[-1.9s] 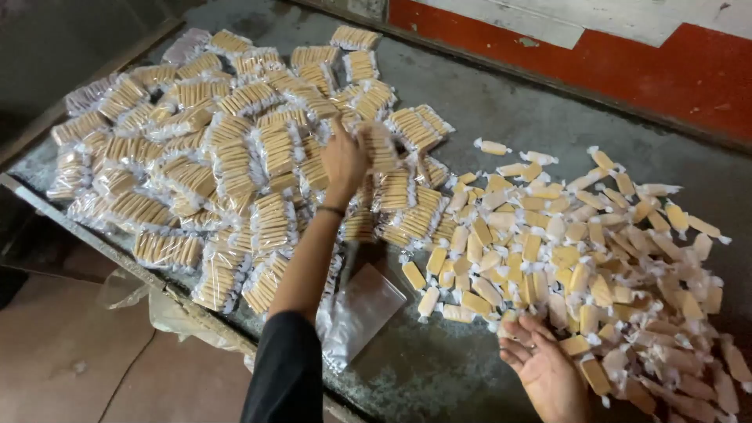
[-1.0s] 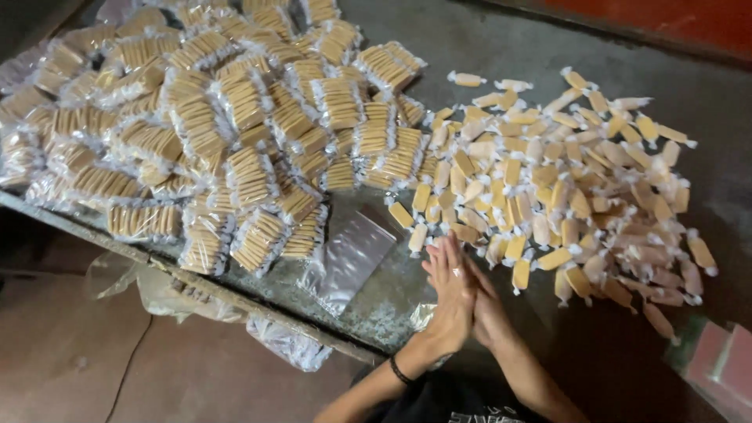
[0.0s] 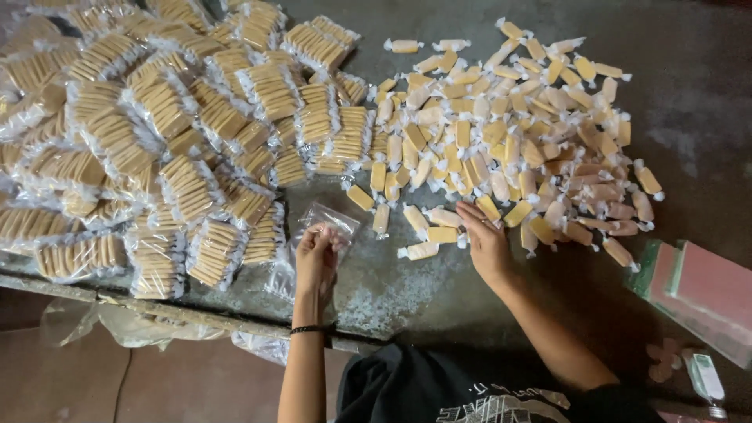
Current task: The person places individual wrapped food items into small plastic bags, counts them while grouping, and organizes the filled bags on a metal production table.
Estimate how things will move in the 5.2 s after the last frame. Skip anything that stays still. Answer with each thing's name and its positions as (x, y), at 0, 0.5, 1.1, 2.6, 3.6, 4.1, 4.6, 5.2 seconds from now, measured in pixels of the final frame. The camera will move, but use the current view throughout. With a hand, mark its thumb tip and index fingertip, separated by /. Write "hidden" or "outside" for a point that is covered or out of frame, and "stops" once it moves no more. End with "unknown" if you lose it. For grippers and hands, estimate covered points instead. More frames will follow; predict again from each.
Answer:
clear plastic candy bag: (329, 231) (324, 229) (324, 229) (381, 215) (391, 212) (426, 218) (454, 238) (445, 256)
bunch of wrapped yellow candies: (444, 226) (447, 218) (448, 231) (421, 232) (440, 249) (443, 244) (442, 228) (428, 246)
left hand: (326, 228)/(325, 228) (299, 232)/(307, 230) (301, 232)/(309, 232) (410, 216)/(416, 200) (415, 226)/(409, 228) (425, 250)/(433, 221) (448, 292)/(470, 283) (382, 227)/(421, 228)
right hand: (467, 222)/(454, 209) (447, 223)/(441, 210) (451, 239)/(450, 223) (418, 245)/(420, 216) (442, 260)/(446, 238) (444, 254)/(450, 233) (447, 243)/(450, 221) (426, 259)/(439, 234)

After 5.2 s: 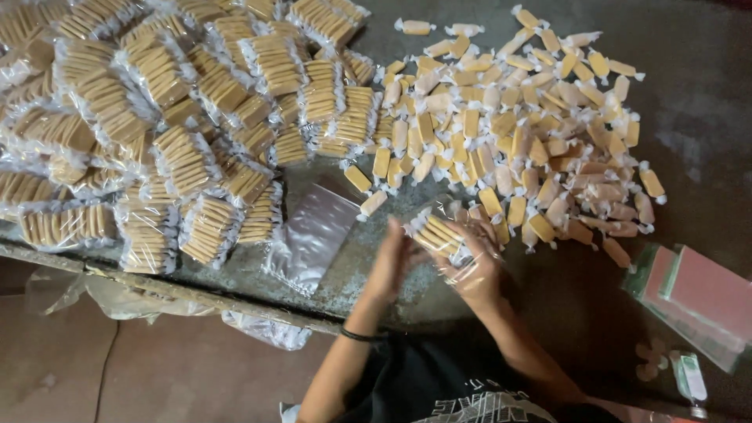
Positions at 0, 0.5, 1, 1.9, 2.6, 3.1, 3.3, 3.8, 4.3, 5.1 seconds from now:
clear plastic candy bag: (452, 247) (454, 257) (443, 248) (367, 213) (372, 212) (376, 210) (384, 206) (407, 212) (418, 216) (416, 216)
bunch of wrapped yellow candies: (436, 235) (434, 249) (423, 246) (365, 224) (368, 222) (372, 220) (382, 218) (403, 224) stops
bunch of wrapped yellow candies: hidden hidden hidden (490, 217) (474, 229) (451, 231) (435, 243) (463, 249) (426, 252) (484, 219)
left hand: (391, 213)/(428, 217) (428, 230)/(447, 244) (441, 254)/(437, 240) (359, 214)/(369, 217) (363, 215)/(373, 214) (367, 212)/(377, 211) (377, 206)/(385, 208) (400, 210)/(409, 208) (409, 219)/(415, 214) (413, 216)/(419, 208)
right hand: (433, 248)/(448, 224) (438, 266)/(435, 225) (437, 242)/(434, 227) (489, 212)/(496, 198) (466, 235)/(475, 218) (446, 240)/(460, 211) (433, 251)/(441, 224) (459, 257)/(469, 244) (423, 266)/(430, 238) (464, 230)/(488, 215)

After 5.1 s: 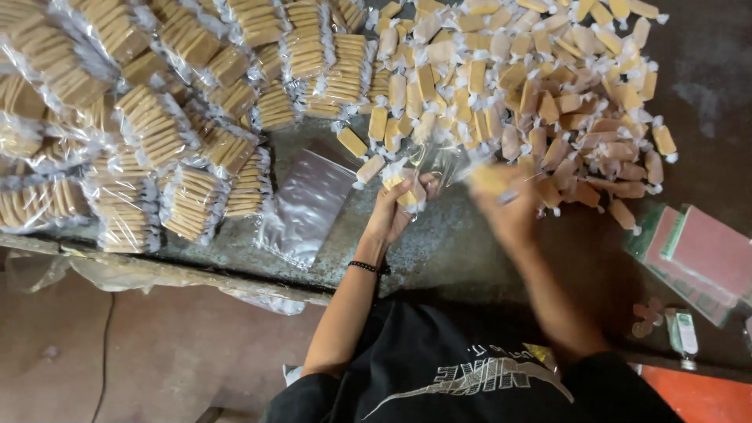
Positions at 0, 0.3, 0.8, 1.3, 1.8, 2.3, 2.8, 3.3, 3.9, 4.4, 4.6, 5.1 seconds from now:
clear plastic candy bag: (417, 179) (434, 196) (437, 190) (442, 187) (451, 215) (447, 211) (453, 211) (382, 174) (361, 174) (373, 171) stops
bunch of wrapped yellow candies: (404, 188) (419, 201) (414, 198) (415, 197) (427, 213) (424, 210) (421, 215) hidden hidden hidden hidden hidden
bunch of wrapped yellow candies: (491, 180) (497, 190) (528, 202) (575, 170) (464, 221) (448, 213) (445, 217) hidden hidden hidden hidden hidden
bunch of wrapped yellow candies: hidden hidden hidden hidden hidden hidden hidden (504, 200) (547, 192) (474, 191) (441, 220) (501, 200)
left hand: (414, 179)/(420, 170) (431, 195)/(439, 188) (418, 193)/(430, 187) (412, 189)/(436, 180) (437, 212)/(440, 204) (442, 212)/(440, 201) (435, 216)/(443, 202) (368, 173)/(394, 168) (348, 177)/(370, 172) (358, 174)/(375, 167) (360, 171)/(379, 164) (364, 176)/(381, 165)
right hand: (468, 192)/(496, 175) (498, 205)/(492, 178) (524, 222)/(525, 177) (550, 177)/(580, 139) (464, 249)/(457, 216) (467, 215)/(452, 194) (477, 191)/(474, 189) (495, 209)/(506, 186) (532, 196)/(538, 203) (469, 203)/(480, 191) (441, 234)/(453, 236) (506, 206)/(508, 191)

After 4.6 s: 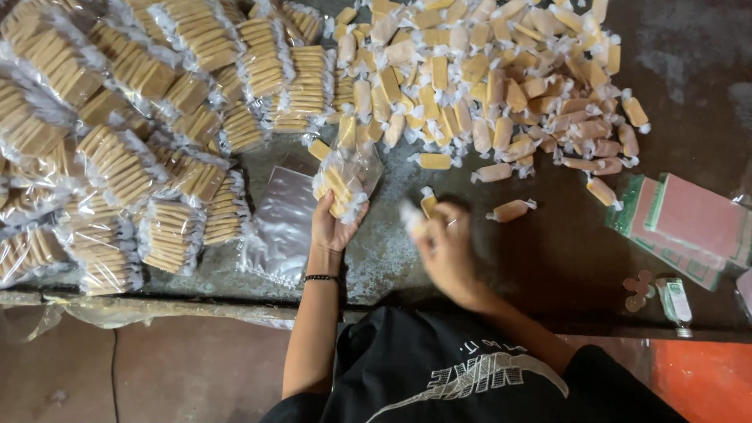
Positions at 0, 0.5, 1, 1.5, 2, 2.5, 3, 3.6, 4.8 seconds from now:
clear plastic candy bag: (347, 180) (348, 183) (365, 170) (386, 173) (407, 218) (417, 223) (424, 238) (421, 243) (407, 221)
bunch of wrapped yellow candies: (418, 220) (477, 192) (432, 205) (420, 220) (440, 210) (435, 225) (439, 240) (436, 250) hidden
left hand: (331, 182)/(349, 172) (335, 185)/(351, 172) (355, 177)/(365, 153) (377, 178)/(390, 156) (398, 227)/(405, 203) (408, 227)/(413, 207) (380, 242)/(424, 196) (376, 233)/(432, 199) (400, 208)/(406, 168)
right hand: (420, 234)/(432, 235) (482, 197)/(482, 182) (442, 214)/(437, 183) (416, 231)/(418, 207) (450, 219)/(434, 197) (452, 229)/(422, 203) (462, 226)/(434, 227) (454, 246)/(435, 228) (427, 198)/(432, 198)

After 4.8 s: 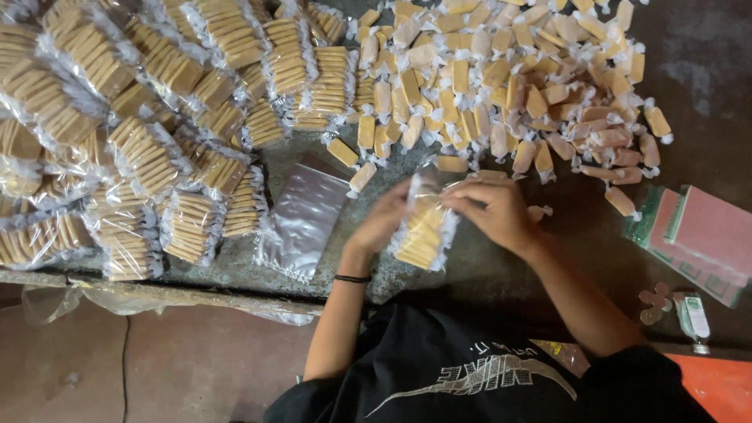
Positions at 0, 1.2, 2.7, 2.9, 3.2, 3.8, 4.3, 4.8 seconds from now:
clear plastic candy bag: (425, 226) (435, 196) outside outside outside outside hidden hidden
clear plastic candy bag: hidden hidden hidden hidden (302, 207) (310, 218) (415, 255) (361, 223)
left hand: (421, 211)/(427, 173) (420, 211)/(404, 197) outside (160, 76)/(86, 46) (329, 230)/(312, 205) (314, 240)/(325, 206) (386, 244)/(380, 227) (340, 200)/(334, 206)
right hand: (448, 203)/(453, 204) (456, 203)/(462, 218) unknown

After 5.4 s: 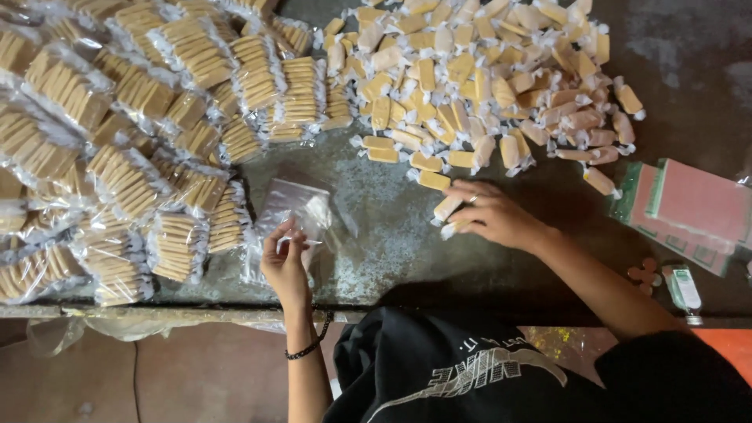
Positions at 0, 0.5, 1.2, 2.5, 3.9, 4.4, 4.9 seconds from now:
clear plastic candy bag: (320, 223) (313, 221) (412, 169) (425, 201) (428, 251) (417, 242) (320, 210)
bunch of wrapped yellow candies: (454, 215) (429, 215) (424, 198) (423, 205) (409, 253) (388, 246) (324, 235)
left hand: (300, 234)/(296, 223) (315, 244)/(301, 225) (416, 185)/(415, 164) (453, 248)/(469, 220) (402, 219)/(417, 239) (398, 245)/(397, 237) (306, 223)/(323, 213)
right hand: (457, 225)/(451, 216) (427, 220)/(423, 204) (427, 211)/(423, 182) (421, 217)/(427, 197) (427, 257)/(410, 215) (421, 218)/(414, 200) (478, 175)/(482, 168)

